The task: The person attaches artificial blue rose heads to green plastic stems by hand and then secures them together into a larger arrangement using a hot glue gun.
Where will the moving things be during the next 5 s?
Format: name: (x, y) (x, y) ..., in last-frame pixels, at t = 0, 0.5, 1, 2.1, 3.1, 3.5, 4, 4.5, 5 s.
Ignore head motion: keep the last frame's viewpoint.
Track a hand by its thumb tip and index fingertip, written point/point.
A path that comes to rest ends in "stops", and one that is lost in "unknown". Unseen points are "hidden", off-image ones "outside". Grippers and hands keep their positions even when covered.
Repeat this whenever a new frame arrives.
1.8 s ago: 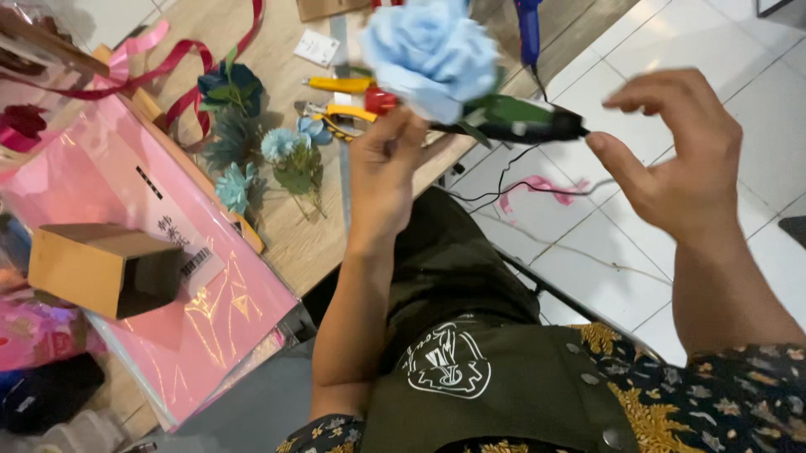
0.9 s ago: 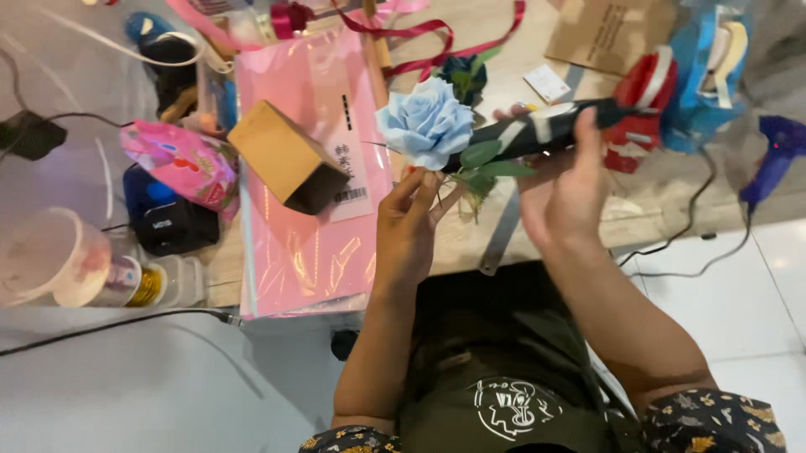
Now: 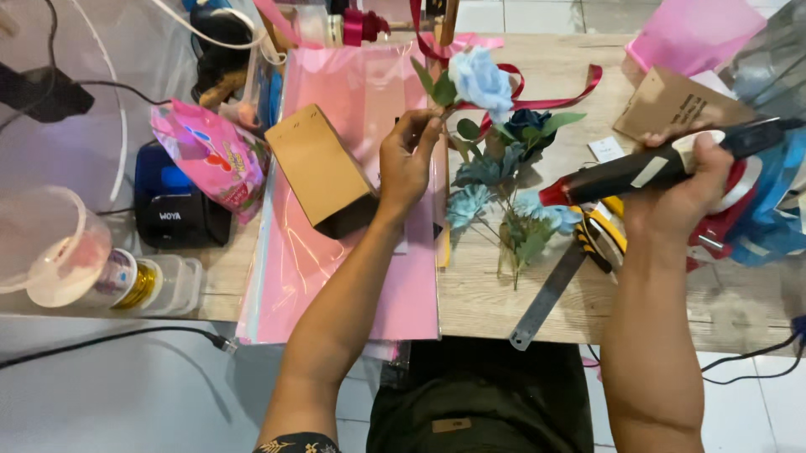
light blue artificial rose with leafy stem: (479, 83) (489, 104) (486, 106) (482, 112) (480, 121) (481, 114) (476, 106) (483, 118) (481, 119)
black heat gun with red nozzle: (657, 167) (648, 147) (638, 164) (620, 166) (627, 162) (627, 163) (635, 161) stops
left hand: (438, 122)/(439, 119) (443, 127)/(449, 118) (442, 128)/(446, 115) (445, 131)/(454, 130) (450, 132)/(452, 132) (441, 127)/(448, 134) (440, 127)/(446, 132) (440, 131)/(439, 128) (442, 131)/(443, 122)
right hand: (701, 139)/(701, 126) (708, 171)/(718, 145) (679, 192)/(706, 163) (655, 174)/(680, 154) (680, 167)/(688, 151) (682, 170)/(690, 152) (692, 170)/(692, 150) (698, 166)/(701, 147) (693, 167)/(696, 151)

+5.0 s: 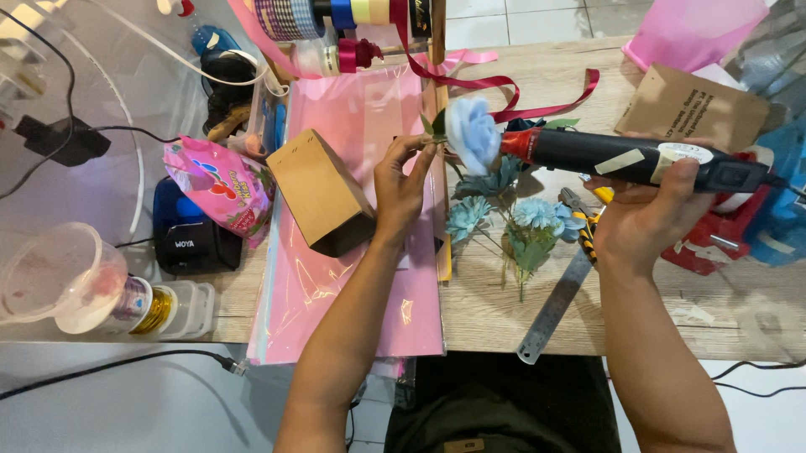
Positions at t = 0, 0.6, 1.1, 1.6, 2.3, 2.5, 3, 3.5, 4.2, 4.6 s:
light blue artificial rose with leafy stem: (471, 133) (452, 119) (457, 130) (465, 134) (470, 139) stops
black heat gun with red nozzle: (632, 159) (631, 159) (633, 158) (617, 163) (602, 165) (607, 160) (610, 157) (614, 156) (618, 152) (654, 149)
left hand: (434, 147)/(435, 139) (429, 145)/(432, 147) (432, 149)/(436, 142) (438, 150)/(443, 145) (439, 151)/(444, 144) (443, 155)/(448, 146) (446, 155)/(452, 155) (448, 155)/(453, 163) (445, 154)/(460, 156) (444, 153)/(449, 171)
right hand: (685, 166)/(690, 149) (686, 164)/(690, 145) (684, 164)/(685, 148) (663, 171)/(673, 146) (633, 167)/(658, 146) (645, 164)/(665, 148) (649, 161)/(675, 139) (659, 157)/(680, 137) (664, 156)/(678, 143) (705, 169)/(741, 150)

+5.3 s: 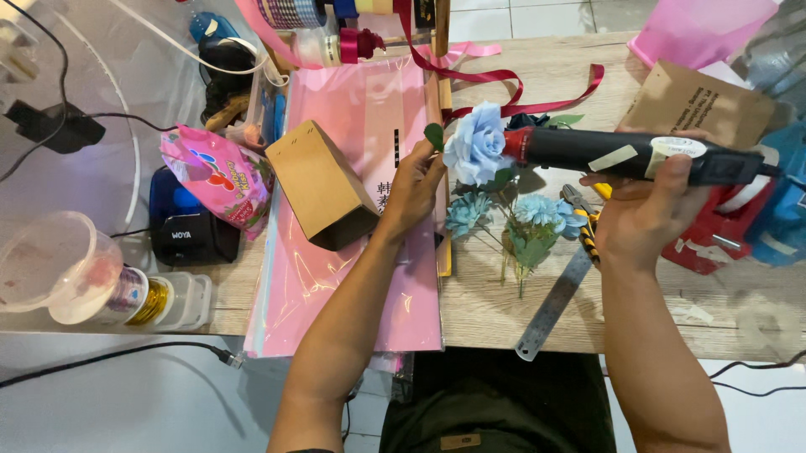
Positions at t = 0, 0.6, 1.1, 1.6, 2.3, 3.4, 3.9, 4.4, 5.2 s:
light blue artificial rose with leafy stem: (477, 145) (472, 148) (459, 124) (455, 126) (460, 125) (419, 123) (463, 134) (464, 134) (477, 137)
black heat gun with red nozzle: (630, 155) (625, 159) (620, 157) (640, 153) (636, 153) (637, 152) (650, 145) (637, 143) (635, 144)
left hand: (447, 154)/(459, 139) (448, 149)/(459, 143) (434, 143)/(449, 156) (436, 149)/(440, 147) (436, 146)/(443, 140) (434, 156)/(427, 137) (439, 154)/(441, 142) (430, 153)/(432, 144) (445, 158)/(439, 152)
right hand: (679, 160)/(680, 137) (673, 158)/(676, 138) (670, 160)/(676, 139) (698, 159)/(699, 135) (692, 156)/(691, 142) (690, 155)/(693, 134) (702, 148)/(720, 133) (690, 139)/(703, 122) (684, 139)/(699, 120)

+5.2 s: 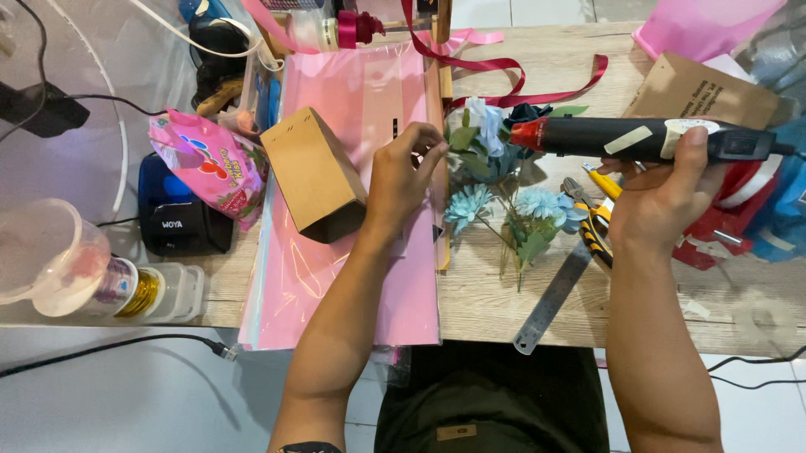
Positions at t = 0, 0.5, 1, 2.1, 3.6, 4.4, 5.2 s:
light blue artificial rose with leafy stem: (481, 128) (473, 117) (477, 121) (471, 121) (469, 119) (467, 124) (461, 123)
left hand: (447, 149)/(441, 143) (438, 143)/(434, 144) (442, 143)/(440, 141) (438, 139)/(438, 132) (436, 137)/(433, 135) stops

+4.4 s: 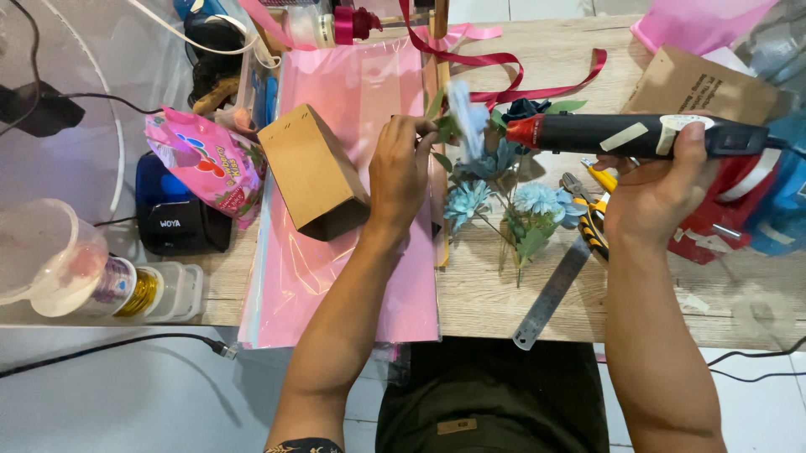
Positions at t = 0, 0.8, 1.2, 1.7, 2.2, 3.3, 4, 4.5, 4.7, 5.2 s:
black heat gun with red nozzle: (636, 135) (636, 136) (637, 135) (637, 137) (637, 137) (637, 136) (636, 136) (637, 125) (615, 138) (651, 139)
right hand: (692, 132)/(698, 115) (692, 133)/(698, 117) (697, 133)/(697, 117) (696, 134)/(697, 116) (693, 134)/(691, 116) (693, 133)/(693, 121) (693, 132)/(686, 120) (703, 135)/(678, 107) (669, 138)/(656, 114) (721, 140)/(687, 113)

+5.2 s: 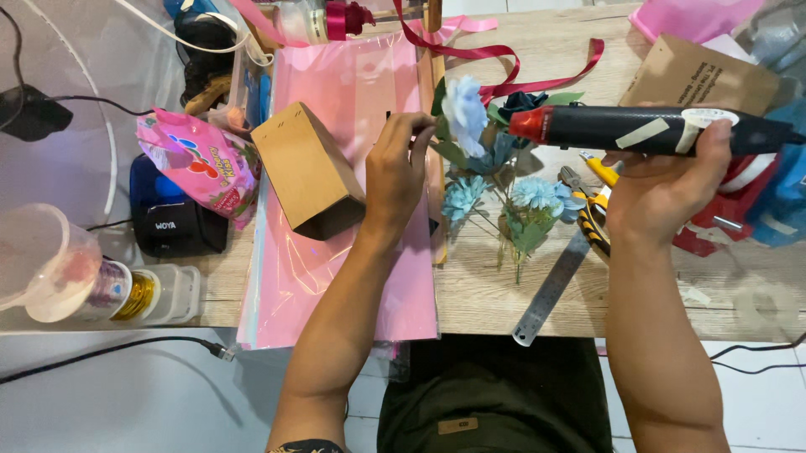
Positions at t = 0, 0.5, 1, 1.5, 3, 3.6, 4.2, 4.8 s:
light blue artificial rose with leafy stem: (462, 116) (455, 113) (461, 114) (473, 123) (484, 144) (450, 107) (432, 112) (449, 113)
black heat gun with red nozzle: (649, 130) (645, 130) (643, 129) (636, 130) (627, 130) (653, 133) (652, 125) (650, 120)
left hand: (429, 129)/(432, 125) (426, 126)/(426, 122) (431, 129)/(433, 132) (443, 132)/(441, 129) (452, 142)/(453, 148) (421, 120)/(426, 122) (405, 120)/(407, 148) (422, 123)/(427, 133)
right hand: (721, 129)/(686, 102) (715, 128)/(674, 109) (713, 127)/(674, 106) (703, 133)/(665, 104) (683, 132)/(680, 110) (726, 135)/(686, 113) (724, 130)/(695, 105) (718, 119)/(680, 101)

